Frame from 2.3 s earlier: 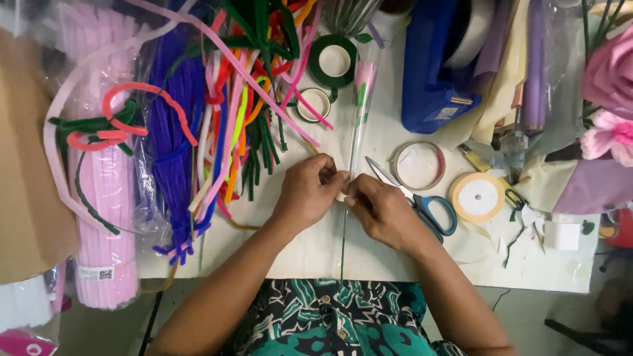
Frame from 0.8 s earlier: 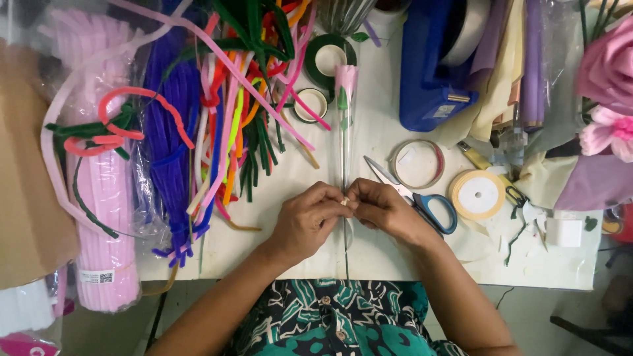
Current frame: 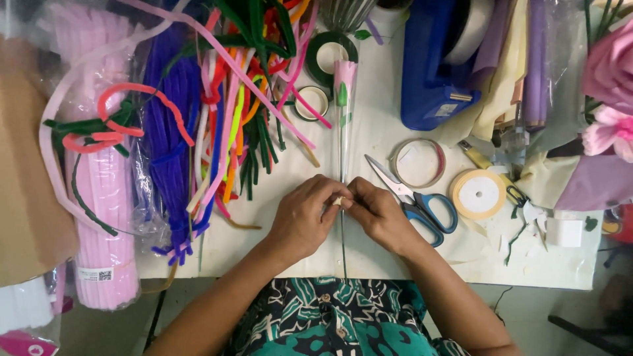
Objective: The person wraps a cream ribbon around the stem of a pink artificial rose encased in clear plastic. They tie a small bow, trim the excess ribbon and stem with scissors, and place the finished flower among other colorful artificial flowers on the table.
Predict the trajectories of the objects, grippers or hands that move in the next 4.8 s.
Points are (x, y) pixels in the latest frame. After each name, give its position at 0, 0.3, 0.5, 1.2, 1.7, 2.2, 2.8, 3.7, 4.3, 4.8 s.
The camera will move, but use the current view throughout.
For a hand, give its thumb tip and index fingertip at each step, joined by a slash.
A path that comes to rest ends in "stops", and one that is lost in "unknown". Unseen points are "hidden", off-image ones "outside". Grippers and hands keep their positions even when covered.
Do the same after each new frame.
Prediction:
pink artificial rose in clear plastic sleeve: (343, 153) (343, 151) (344, 148) (355, 145) (356, 145) (359, 143) (365, 142) (370, 146) (372, 152) (370, 154)
cream ribbon: (338, 202) (339, 199) (341, 197) (349, 193) (353, 193) (355, 191) (360, 187) (362, 188) (366, 192) (368, 195)
left hand: (338, 203)/(348, 190) (337, 202)/(343, 183) (335, 205)/(333, 179) (344, 194)/(335, 177) (347, 191)/(341, 178) (351, 189)/(344, 175) (341, 178)/(336, 175) (359, 196)/(358, 174) (359, 207)/(358, 180) (362, 189)/(363, 190)
right hand: (346, 201)/(348, 206) (347, 202)/(349, 207) (346, 198)/(348, 204) (360, 194)/(356, 197) (364, 195)/(360, 196) (360, 196)/(361, 197) (369, 191)/(363, 197) (372, 189)/(362, 192) (367, 194)/(361, 197) (373, 205)/(365, 203)

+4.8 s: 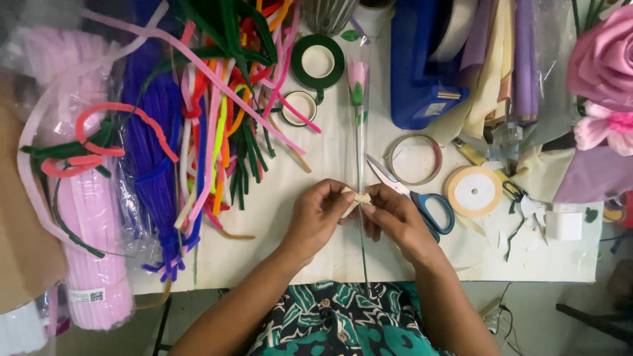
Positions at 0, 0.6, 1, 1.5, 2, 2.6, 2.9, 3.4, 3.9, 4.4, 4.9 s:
left hand: (352, 193)/(354, 194) (363, 198)/(359, 188) (361, 198)/(357, 188) (358, 197)/(362, 188) (355, 204)/(354, 206) (348, 197)/(349, 208) (344, 196)/(347, 210) (344, 195)/(349, 211) (354, 202)/(353, 212) (348, 199)/(350, 208) (344, 195)/(347, 210)
right hand: (364, 208)/(356, 206) (372, 210)/(373, 220) (382, 220)/(381, 231) (369, 199)/(370, 199) (364, 214)/(367, 216) (377, 205)/(375, 207) (379, 204)/(375, 205) (370, 205)/(368, 211) (368, 206)/(363, 214) (362, 220)/(364, 231) (361, 203)/(365, 214)

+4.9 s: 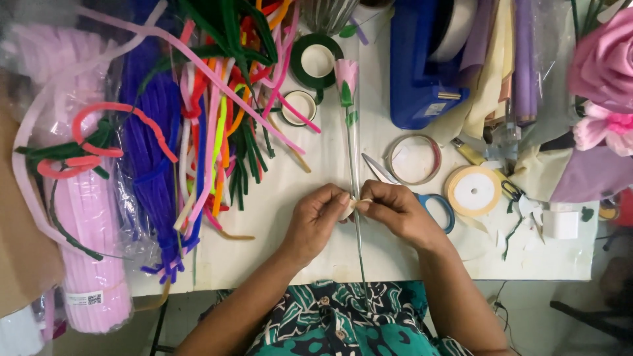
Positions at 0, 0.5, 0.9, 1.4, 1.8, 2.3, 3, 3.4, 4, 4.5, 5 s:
pink artificial rose in clear plastic sleeve: (353, 156) (352, 154) (349, 152) (351, 156) (348, 150) (332, 171) (342, 187) (255, 162) (235, 196) (234, 213) (249, 221)
cream ribbon: (353, 205) (359, 205) (351, 201) (369, 216) (365, 223) (368, 235) (374, 245) (339, 213) (324, 187) stops
blue-handled scissors: (412, 196) (412, 196) (412, 196) (412, 196) (412, 196) (411, 201) (419, 178) (456, 179) (360, 258) (359, 251) (342, 244)
left hand: (344, 195)/(347, 209) (346, 193)/(348, 209) (340, 190)/(345, 200) (363, 209)/(359, 191) (364, 210)/(357, 190) (358, 234)/(350, 212) (365, 248)/(358, 227) (325, 219)/(305, 189) (317, 197)/(295, 181) (318, 202)/(295, 195) (323, 201)/(295, 199)
right hand: (360, 203)/(365, 214) (366, 199)/(370, 208) (359, 196)/(361, 203) (385, 220)/(378, 221) (369, 233)/(369, 246) (423, 229)/(429, 213) (436, 202)/(448, 192) (445, 198)/(455, 188) (367, 294)/(348, 288) (371, 283)/(345, 286) (343, 277)/(329, 278)

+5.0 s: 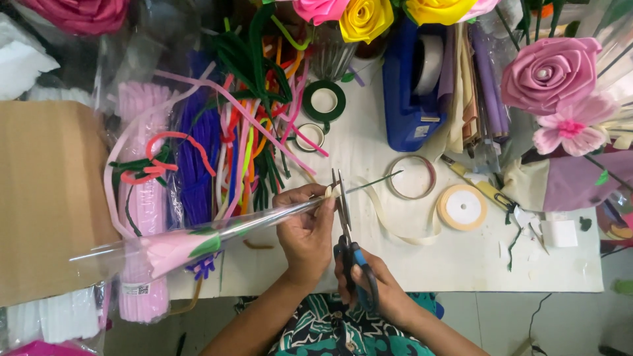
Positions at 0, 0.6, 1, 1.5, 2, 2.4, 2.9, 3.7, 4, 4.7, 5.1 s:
pink artificial rose in clear plastic sleeve: (272, 218) (275, 218) (276, 214) (278, 213) (279, 212) (279, 211) (275, 219) (283, 196) (273, 190) (274, 188) (282, 191)
cream ribbon: (332, 192) (331, 188) (333, 185) (336, 187) (337, 187) (337, 187) (341, 197) (342, 233) (331, 210) (330, 206) (340, 216)
blue-handled scissors: (349, 243) (344, 236) (345, 234) (349, 235) (351, 235) (349, 236) (444, 239) (362, 227) (373, 212) (409, 183) (373, 203)
left hand: (331, 202)/(309, 199) (330, 197)/(310, 197) (332, 195)/(311, 195) (334, 196)/(314, 196) (335, 196)/(315, 196) (335, 197)/(314, 195) (333, 206)/(337, 196) (341, 231)/(340, 226) (322, 209)/(319, 202) (325, 209)/(317, 199) (342, 219)/(326, 207)
right hand: (350, 266)/(339, 275) (342, 258)/(334, 275) (345, 254)/(337, 270) (350, 256)/(344, 275) (353, 256)/(344, 276) (349, 258)/(344, 283) (429, 271)/(407, 246) (364, 246)/(358, 255) (369, 232)/(361, 236) (388, 204)/(385, 185) (352, 219)/(357, 213)

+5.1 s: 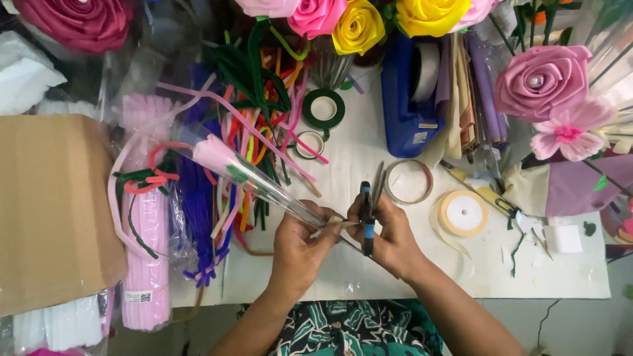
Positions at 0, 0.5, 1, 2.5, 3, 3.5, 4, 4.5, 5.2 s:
pink artificial rose in clear plastic sleeve: (280, 198) (283, 208) (281, 210) (281, 217) stops
cream ribbon: (337, 222) (342, 230) (336, 224) (335, 229) (333, 230) (334, 229) (333, 230) (335, 233) (336, 236)
blue-handled scissors: (370, 210) (365, 200) (385, 198) (354, 254) stops
left hand: (340, 226)/(324, 213) (346, 235)/(337, 214) (336, 228)/(323, 214) (338, 234)/(322, 224) (336, 234)/(320, 227) (338, 234)/(324, 227) (339, 235)/(323, 229) (339, 241)/(324, 229) (341, 241)/(325, 232)
right hand: (350, 225)/(355, 219) (354, 232)/(354, 215) (372, 225)/(368, 218) (343, 279)/(366, 274) (341, 275)/(364, 273) (345, 282)/(360, 271) (347, 281)/(364, 275) (348, 285)/(365, 278) (347, 285)/(358, 275)

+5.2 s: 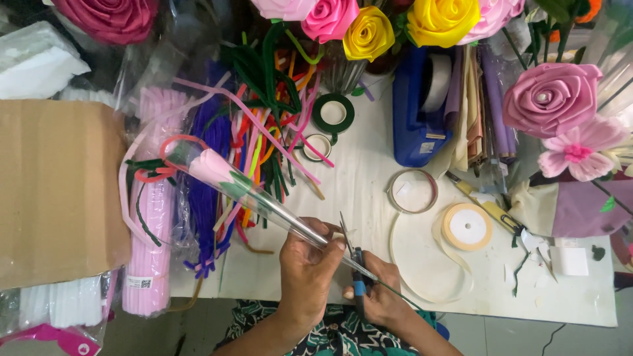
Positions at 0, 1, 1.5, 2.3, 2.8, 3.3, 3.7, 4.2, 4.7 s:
pink artificial rose in clear plastic sleeve: (284, 218) (289, 212) (291, 213) (292, 211) (291, 211) (294, 208) (289, 208) (294, 202) (293, 209)
right hand: (346, 286)/(358, 279) (354, 286)/(363, 282) (353, 289)/(367, 281) (356, 292)/(367, 282) (356, 289)/(370, 281) (355, 289)/(355, 272) (352, 283)/(368, 280) (362, 289)/(355, 279) (361, 287)/(356, 283)

